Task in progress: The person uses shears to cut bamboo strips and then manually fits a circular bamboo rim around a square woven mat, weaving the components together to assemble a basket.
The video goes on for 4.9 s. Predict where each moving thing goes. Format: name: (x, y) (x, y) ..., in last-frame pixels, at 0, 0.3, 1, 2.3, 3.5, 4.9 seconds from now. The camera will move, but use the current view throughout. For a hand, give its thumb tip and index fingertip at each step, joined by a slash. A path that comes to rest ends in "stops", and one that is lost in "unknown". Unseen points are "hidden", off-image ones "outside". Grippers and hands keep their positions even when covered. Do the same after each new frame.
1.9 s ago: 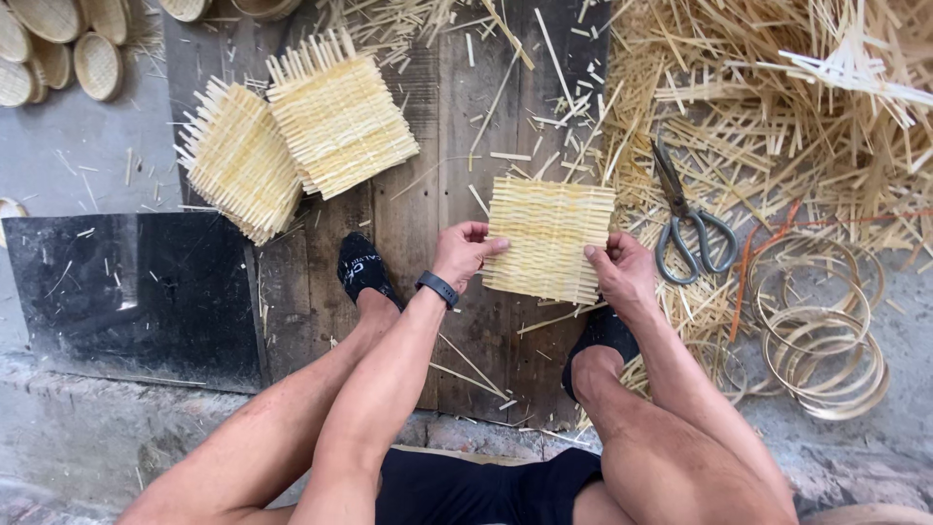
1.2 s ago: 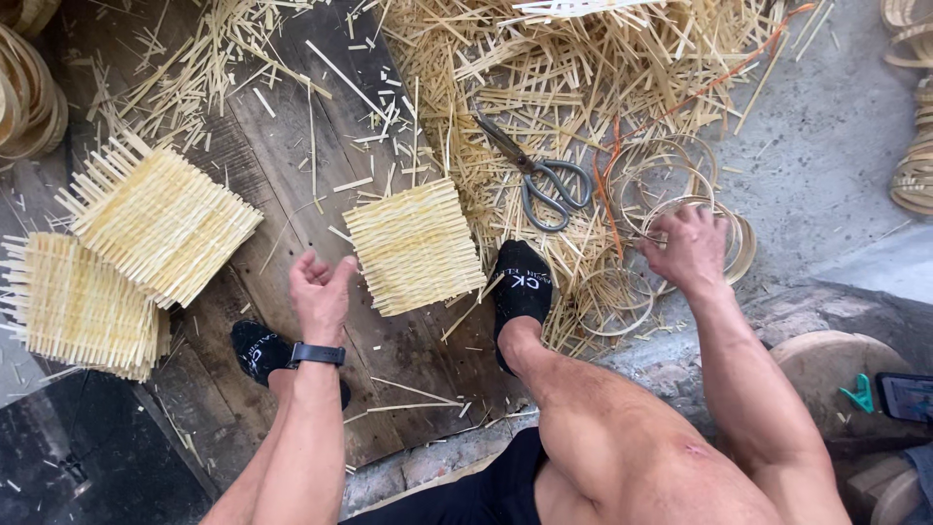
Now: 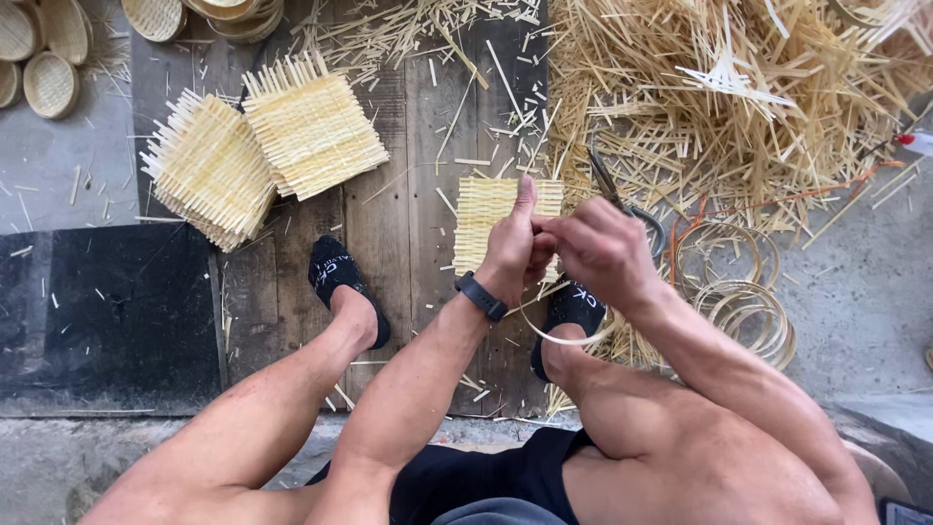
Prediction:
circular bamboo rim: (569, 292) (539, 218) (551, 244) (501, 221) (506, 229) (506, 232)
left hand: (523, 179)/(539, 239) (473, 169)/(492, 189) (503, 193)/(496, 219) (466, 216)/(458, 210) (467, 222)/(462, 222) (509, 186)/(507, 185)
right hand: (568, 236)/(546, 216) (616, 191)/(584, 215) (601, 181)/(610, 225) (539, 216)/(545, 211) (542, 223)/(549, 219) (532, 199)/(544, 221)

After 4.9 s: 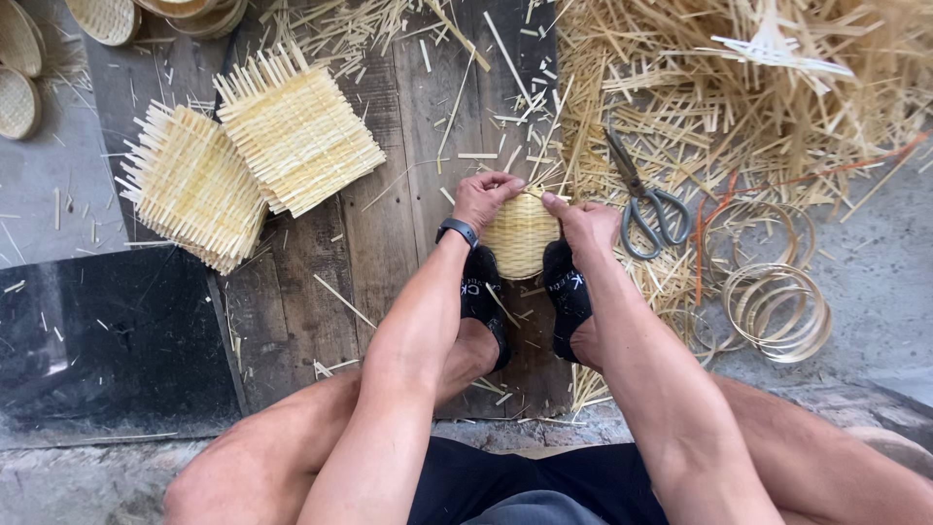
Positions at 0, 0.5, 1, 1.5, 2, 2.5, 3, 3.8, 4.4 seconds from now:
square woven bamboo mat: (520, 233) (569, 251) (546, 203) (544, 168) (533, 165) (530, 171) (545, 169) (547, 165) (566, 162)
circular bamboo rim: (520, 233) (530, 192) (525, 187) (519, 183) (514, 178) (524, 179) stops
large metal shears: (639, 191) (639, 191) (638, 193) (607, 228) (610, 234) (604, 218) (605, 211) (600, 212) (595, 208)
round wooden mold with block handle: hidden (543, 212) (512, 229) (519, 215) (519, 214) (531, 214) stops
left hand: (521, 182)/(518, 180) (523, 222)/(524, 214) (540, 252)/(493, 200) (541, 247)/(511, 181) (534, 243)/(521, 199) (540, 237)/(519, 190) (521, 246)/(537, 199) (540, 250)/(547, 217) (538, 239)/(516, 193)
right hand: (547, 198)/(561, 220) (805, 194)/(827, 186) (643, 242)/(660, 212) (578, 266)/(592, 268) (592, 264)/(617, 274) (619, 239)/(638, 230) (622, 232)/(643, 217) (621, 231)/(637, 216) (596, 233)/(626, 208)

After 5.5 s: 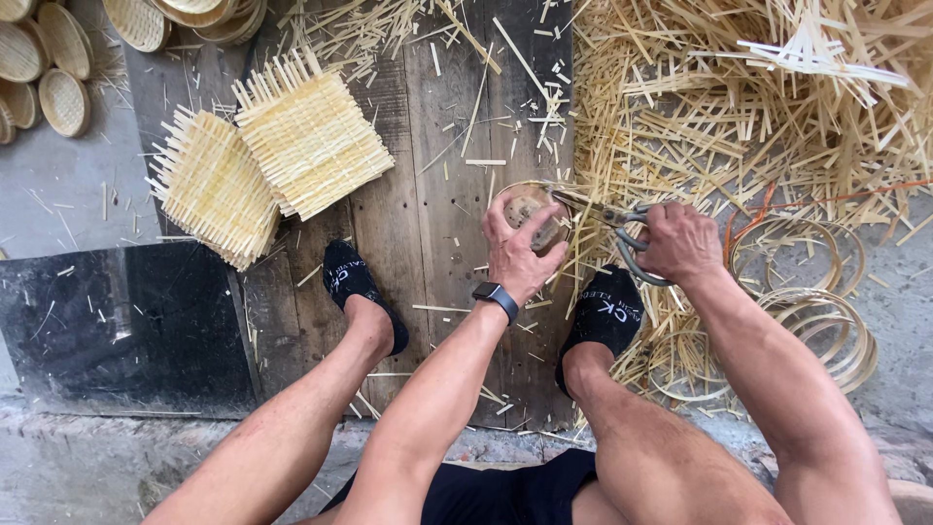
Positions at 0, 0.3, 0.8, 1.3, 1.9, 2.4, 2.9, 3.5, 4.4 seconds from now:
square woven bamboo mat: (561, 209) (563, 202) hidden hidden hidden hidden hidden (542, 219) hidden
circular bamboo rim: (522, 185) (526, 185) (530, 188) (536, 179) (558, 195) (548, 200) (533, 195) (544, 214) hidden
large metal shears: (612, 217) (610, 213) (613, 212) (627, 227) (658, 195) stops
round wooden mold with block handle: (532, 220) (538, 218) (542, 221) (542, 218) (555, 239) (545, 239) (533, 233) (550, 253) (551, 252)
left hand: (555, 247)/(553, 211) (552, 247)/(566, 217) (530, 257)/(562, 245) (533, 201)/(501, 179) (538, 200)/(537, 191) (519, 206)/(518, 199) (502, 249)/(513, 246) (528, 214)/(532, 202) (516, 185)/(504, 223)
right hand: (638, 233)/(659, 220) (618, 238)/(654, 215) (639, 237)/(661, 216) (652, 249)/(665, 244) (602, 236)/(615, 211) (580, 243)/(576, 244) (557, 252)/(558, 262) (546, 253)/(555, 237) (572, 251)/(562, 231)

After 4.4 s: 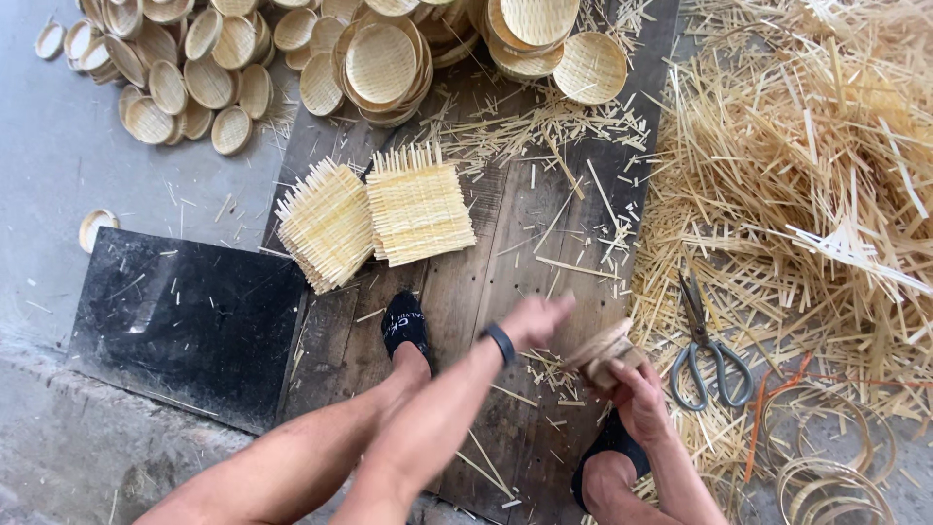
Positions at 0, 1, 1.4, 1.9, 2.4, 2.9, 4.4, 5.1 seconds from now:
round wooden mold with block handle: (606, 354) (571, 333) (571, 336) (571, 339) hidden hidden hidden hidden
square woven bamboo mat: (420, 209) (420, 209) (421, 200) (554, 260) (576, 329) stops
circular bamboo rim: hidden hidden hidden hidden hidden hidden (648, 414) (607, 346)
left hand: (577, 294)/(555, 324) (421, 235)/(422, 225) (405, 255)/(399, 238) (512, 309)/(526, 305) (537, 325)/(529, 313) (525, 314)/(510, 295) (640, 333)/(643, 360) (560, 285)/(577, 310)
right hand: (617, 364)/(609, 345) (607, 354)/(597, 357) (609, 360)/(598, 365) (654, 347)/(622, 344) (608, 351)/(614, 352) (726, 377)/(735, 375) (663, 369)/(674, 359) (675, 356)/(650, 354)

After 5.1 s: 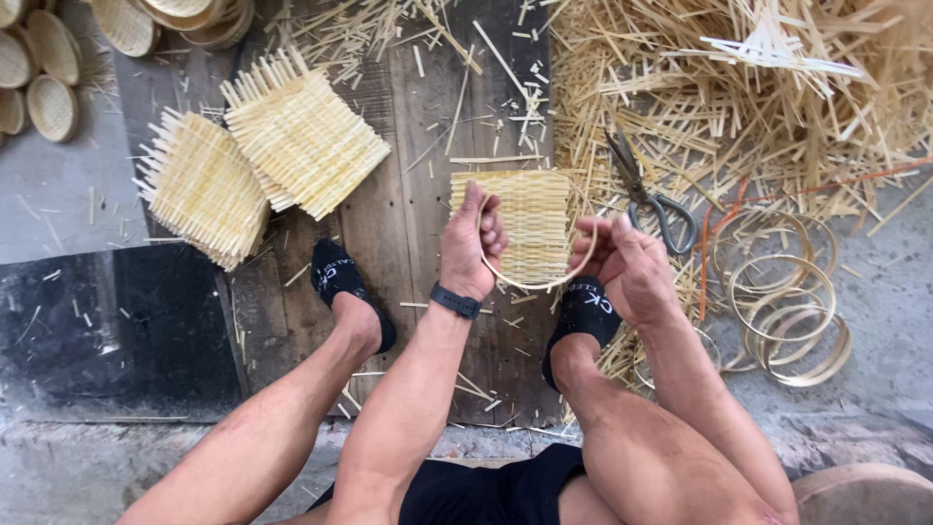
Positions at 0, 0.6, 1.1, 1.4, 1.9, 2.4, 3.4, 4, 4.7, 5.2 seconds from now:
circular bamboo rim: (536, 233) (543, 271) (527, 245) (516, 221) (513, 218) (513, 222) (514, 225) (522, 220) stops
left hand: (468, 182)/(497, 203) (516, 216)/(497, 240) (468, 204)/(466, 206) (475, 214)/(470, 215) (473, 213)/(465, 207) (472, 219)/(465, 210) (473, 203)/(473, 190) (517, 174)/(520, 171) (514, 174)/(517, 175) (512, 173)/(510, 176)
right hand: (609, 221)/(583, 226) (596, 213)/(599, 256) (585, 218)/(591, 205) (556, 218)/(562, 207) (552, 212)/(560, 201) (551, 214)/(561, 202) (544, 212)/(555, 223) (511, 257)/(508, 274) (546, 192)/(555, 197) (571, 179)/(577, 208)

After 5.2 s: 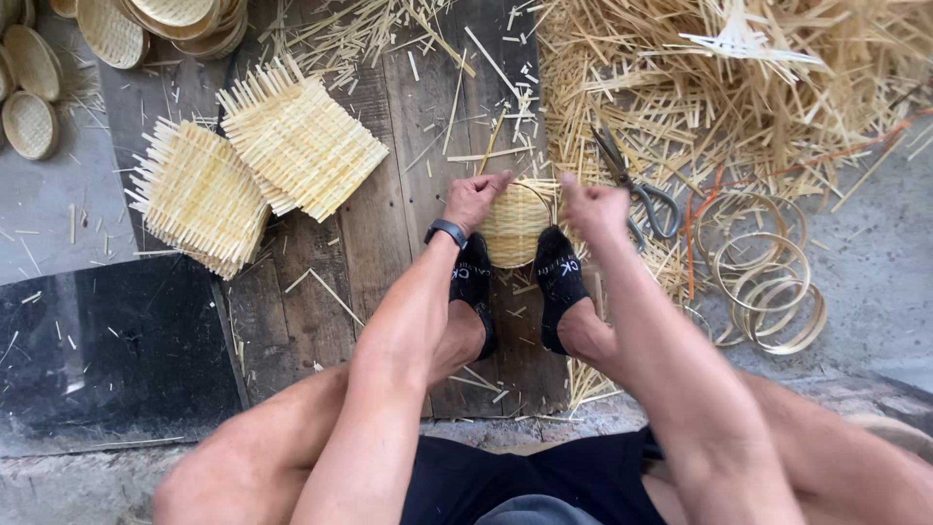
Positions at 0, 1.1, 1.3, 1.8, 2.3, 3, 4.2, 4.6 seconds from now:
large metal shears: (625, 181) (626, 200) (626, 217) (586, 213) (595, 208) (592, 206) (602, 206) (604, 205)
round wooden mold with block handle: hidden (503, 201) (510, 208) (520, 207) (523, 207) (532, 211) stops
square woven bamboo mat: (516, 222) (503, 160) (504, 175) (515, 172) (515, 175) (516, 185) (536, 177) (516, 170)
circular bamboo rim: (516, 223) (504, 160) (506, 177) (517, 172) (522, 174) hidden (523, 180) (525, 175)
left hand: (504, 179)/(501, 184) (522, 222)/(498, 180) (528, 229)/(525, 180) (537, 222)/(497, 183) (537, 226)/(501, 182) (525, 233)/(529, 182) (556, 227)/(515, 186) (550, 229)/(526, 190)
right hand: (561, 178)/(568, 205) (633, 246)/(638, 232) (609, 237)/(635, 241) (609, 224)/(630, 214) (624, 214)/(637, 209) (603, 221)/(633, 200) (616, 220)/(639, 203) (623, 216)/(643, 206)

